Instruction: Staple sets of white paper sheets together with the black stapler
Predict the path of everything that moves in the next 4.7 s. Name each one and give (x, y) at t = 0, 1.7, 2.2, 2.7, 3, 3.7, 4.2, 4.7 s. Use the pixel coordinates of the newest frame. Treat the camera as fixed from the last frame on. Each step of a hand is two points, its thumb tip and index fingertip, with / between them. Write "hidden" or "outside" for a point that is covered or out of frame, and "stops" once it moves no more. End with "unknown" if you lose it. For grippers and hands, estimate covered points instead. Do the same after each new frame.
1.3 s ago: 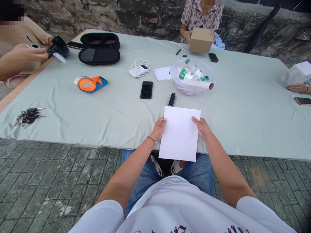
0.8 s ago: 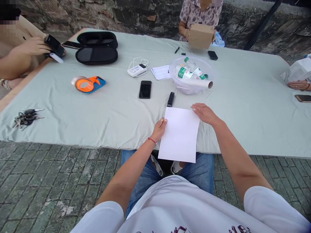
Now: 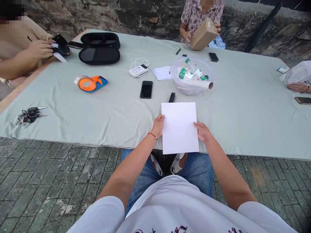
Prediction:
left hand: (166, 114)/(165, 117) (169, 116)/(167, 115) (169, 116)/(168, 115) (168, 117)/(167, 116) (168, 117)/(168, 116) (167, 116)/(167, 116) (166, 109)/(167, 109) (170, 108)/(169, 110)
right hand: (193, 122)/(191, 123) (191, 122)/(191, 122) (190, 122)/(190, 121) (190, 122)/(190, 122) (190, 122)/(190, 122) (194, 122)/(192, 122) (196, 115)/(195, 113) (184, 105)/(182, 106)

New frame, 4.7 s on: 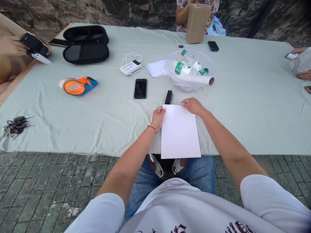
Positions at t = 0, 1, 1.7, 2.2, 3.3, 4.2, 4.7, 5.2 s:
stack of white paper sheets: (180, 131) (180, 135) (178, 135) (176, 134) (176, 130) (177, 130) (168, 137) (168, 140)
left hand: (167, 109)/(166, 111) (167, 109)/(167, 110) (167, 112)/(168, 115) (167, 115)/(164, 118) (167, 111)/(167, 111) (167, 112)/(167, 113) (153, 123)/(151, 130) (149, 126)/(149, 129)
right hand: (182, 104)/(180, 105) (169, 108)/(168, 109) (168, 105)/(167, 108) (172, 106)/(174, 110) (174, 105)/(163, 99) (174, 104)/(166, 97) (197, 128)/(196, 122) (184, 141)/(180, 139)

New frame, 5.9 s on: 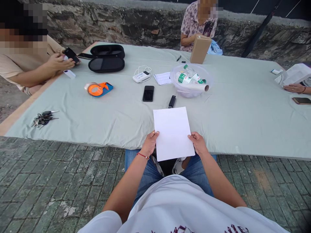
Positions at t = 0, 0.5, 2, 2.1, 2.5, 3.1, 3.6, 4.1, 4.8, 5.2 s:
stack of white paper sheets: (173, 133) (174, 130) (182, 136) (183, 135) (181, 137) (182, 137) (183, 137) (185, 138) (179, 137) (179, 137)
left hand: (160, 131)/(162, 131) (159, 131)/(162, 129) (163, 131)/(161, 131) (164, 132)/(161, 131) (160, 131)/(156, 127) (167, 134)/(165, 134) (168, 133)/(166, 133) (168, 130)/(166, 132) (170, 132)/(161, 125) (171, 132)/(165, 128)
right hand: (188, 135)/(189, 136) (190, 134)/(189, 132) (201, 134)/(201, 136) (201, 134)/(201, 135) (198, 138)/(200, 140) (199, 137)/(200, 138) (203, 137)/(204, 139) (204, 137)/(205, 139) (195, 137)/(194, 140) (198, 138)/(198, 138)

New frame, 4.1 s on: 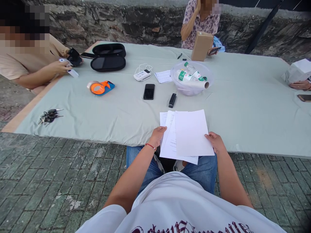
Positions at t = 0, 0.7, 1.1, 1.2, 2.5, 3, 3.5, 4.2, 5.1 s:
stack of white paper sheets: (185, 135) (179, 134) (179, 134) (179, 134) (180, 134) (183, 135) (183, 134) (182, 138) (182, 135)
left hand: (168, 128)/(166, 130) (170, 129)/(161, 123) (171, 130)/(166, 126) (170, 130)/(166, 127) (163, 125)/(160, 125) (168, 132)/(161, 125) (168, 132)/(160, 124) (168, 132)/(161, 124) (172, 119)/(173, 118)
right hand: (205, 135)/(206, 136) (195, 134)/(194, 137) (198, 136)/(199, 136) (195, 135)/(196, 133) (198, 132)/(197, 135) (207, 124)/(210, 124) (210, 124)/(214, 123) (201, 148)/(202, 150) (201, 139)/(200, 139)

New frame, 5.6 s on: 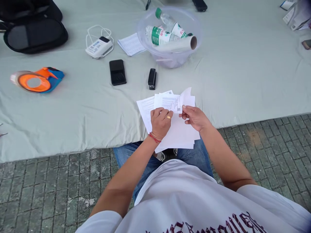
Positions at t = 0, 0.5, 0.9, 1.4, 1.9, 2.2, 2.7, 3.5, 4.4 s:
left hand: (169, 113)/(172, 114) (167, 119)/(169, 118) (168, 123)/(169, 121) (167, 121)/(169, 121) (167, 122)/(168, 123) (167, 120)/(168, 119) (168, 120)/(169, 122) (168, 117)/(170, 119) (162, 115)/(162, 114)
right hand: (182, 108)/(182, 113) (175, 119)/(177, 119) (171, 120)/(174, 123) (171, 120)/(172, 123) (170, 119)/(172, 123) (171, 118)/(175, 122) (171, 119)/(178, 123) (171, 119)/(174, 123) (169, 117)/(172, 120)

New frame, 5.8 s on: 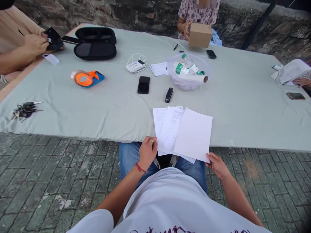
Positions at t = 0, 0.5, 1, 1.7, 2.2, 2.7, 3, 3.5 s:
stack of white paper sheets: (184, 133) (182, 131) (176, 129) (170, 130) (172, 139) (171, 137) (178, 115) (181, 127)
left hand: (156, 141)/(157, 139) (164, 142)/(166, 141) (154, 139)/(158, 144) (159, 139)/(163, 141) (159, 151)/(159, 149) (165, 148)/(164, 141) (160, 126)/(159, 115) (167, 123)/(170, 115)
right hand: (206, 154)/(205, 157) (197, 147)/(196, 145) (191, 140)/(188, 138) (189, 136)/(187, 136) (191, 141)/(193, 149) (184, 145)/(184, 143) (191, 137)/(189, 130) (188, 126)/(185, 119)

